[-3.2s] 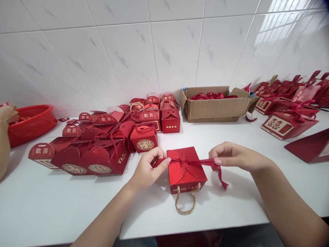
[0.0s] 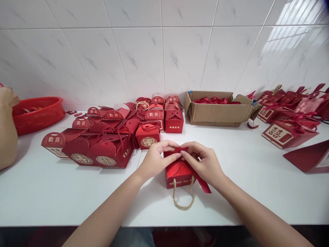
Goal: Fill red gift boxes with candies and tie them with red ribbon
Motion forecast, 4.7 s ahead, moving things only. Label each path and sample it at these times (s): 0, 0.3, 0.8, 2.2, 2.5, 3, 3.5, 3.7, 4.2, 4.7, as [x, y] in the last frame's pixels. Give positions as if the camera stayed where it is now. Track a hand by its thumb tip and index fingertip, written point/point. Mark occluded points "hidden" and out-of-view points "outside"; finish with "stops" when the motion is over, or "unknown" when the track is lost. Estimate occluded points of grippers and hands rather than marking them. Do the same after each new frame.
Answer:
left hand: [181, 154]/[180, 150] [180, 154]/[179, 151] [178, 153]/[180, 151] [179, 155]/[179, 154] [176, 154]/[178, 154] [174, 153]/[177, 153] [173, 152]/[176, 153] [172, 151]/[175, 151] [170, 151]/[173, 152] [176, 154]/[171, 155]
right hand: [183, 152]/[180, 150] [182, 157]/[177, 149] [185, 154]/[180, 151] [187, 151]/[183, 150] [194, 148]/[186, 141] [192, 149]/[184, 147] [184, 150]/[179, 150] [190, 154]/[178, 155] [194, 156]/[180, 156] [190, 149]/[182, 149]

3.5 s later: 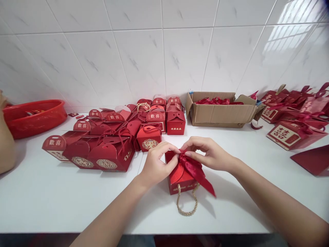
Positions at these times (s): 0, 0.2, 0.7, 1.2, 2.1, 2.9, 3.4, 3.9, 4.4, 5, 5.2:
left hand: [176, 155]/[179, 156] [175, 154]/[178, 153] [172, 154]/[176, 155] [179, 157]/[174, 158] [182, 153]/[170, 161] [186, 160]/[170, 167] [184, 159]/[172, 165] [184, 155]/[169, 164] [184, 157]/[167, 166] [183, 157]/[164, 164] [184, 157]/[164, 162]
right hand: [188, 153]/[182, 153] [193, 157]/[181, 158] [197, 159]/[183, 159] [193, 151]/[185, 152] [191, 152]/[188, 151] [196, 150]/[193, 146] [196, 148]/[192, 146] [190, 148]/[192, 149] stops

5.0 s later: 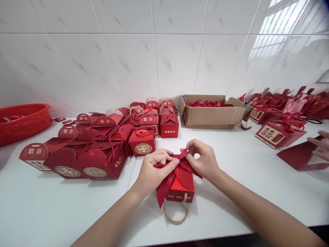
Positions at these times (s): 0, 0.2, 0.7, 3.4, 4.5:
red gift box with gold rope handle: [177, 182] [179, 180] [178, 182] [294, 129] [294, 129]
left hand: [176, 161]/[157, 170] [177, 161]/[156, 168] [179, 163]/[159, 169] [182, 171]/[180, 163] [169, 159]/[166, 150]
right hand: [184, 151]/[187, 153] [183, 151]/[187, 153] [183, 153]/[186, 154] [218, 142]/[224, 127] [199, 113]/[189, 119]

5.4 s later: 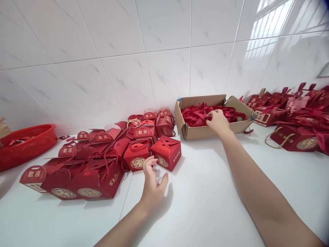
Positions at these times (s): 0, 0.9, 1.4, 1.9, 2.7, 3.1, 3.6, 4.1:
long red satin ribbon: hidden hidden [218, 100] [252, 120] [203, 176] [193, 199] [188, 201] [193, 180]
left hand: [166, 173]/[158, 163] [165, 171]/[157, 162] [165, 172]/[158, 161] [166, 171]/[158, 162] [164, 171]/[170, 176] [163, 174]/[167, 181] [161, 177]/[165, 183] [164, 168]/[163, 156]
right hand: [208, 121]/[207, 117] [210, 122]/[206, 109] [227, 96]/[231, 93] [236, 104]/[237, 103] [187, 160]/[197, 165] [168, 186]/[164, 168] [163, 184]/[164, 175] [169, 141]/[174, 147]

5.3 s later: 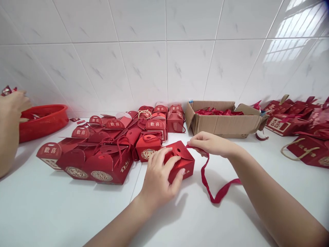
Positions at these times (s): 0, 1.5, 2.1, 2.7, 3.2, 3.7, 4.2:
small shiny red gift box: [180, 161] [193, 181] [194, 182] [193, 183] stops
long red satin ribbon: [207, 185] [215, 178] [217, 190] [215, 197] [210, 180] [206, 174] [201, 174]
left hand: [180, 169]/[181, 159] [189, 194]/[201, 178] [195, 198]/[199, 176] [191, 193]/[193, 163] [191, 187]/[188, 161] [190, 188]/[177, 168] [190, 189]/[178, 166]
right hand: [188, 146]/[202, 151] [206, 157]/[220, 170] [199, 168]/[212, 180] [188, 151]/[183, 149] [202, 130]/[203, 141] [188, 159]/[196, 167] [177, 166]/[182, 175]

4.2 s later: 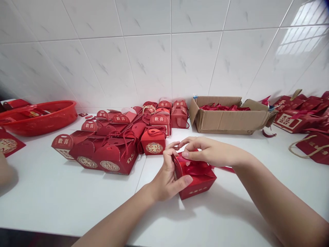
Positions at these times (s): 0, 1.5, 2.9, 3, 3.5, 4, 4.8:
small shiny red gift box: [195, 176] [199, 170] [190, 163] [189, 161] [197, 167] hidden hidden
long red satin ribbon: [203, 165] [195, 157] [188, 148] [187, 148] [196, 150] [208, 173] [213, 166]
left hand: [192, 178]/[181, 158] [160, 87]/[153, 104] [133, 80]/[123, 69] [133, 79]/[127, 67] [127, 80]/[105, 67] [169, 59]/[157, 45] [198, 53]/[201, 38]
right hand: [180, 156]/[185, 166] [214, 160]/[198, 148] [233, 113]/[227, 116] [234, 112]/[228, 107] [261, 101]/[327, 37] [262, 93]/[270, 84] [266, 77]/[268, 75]

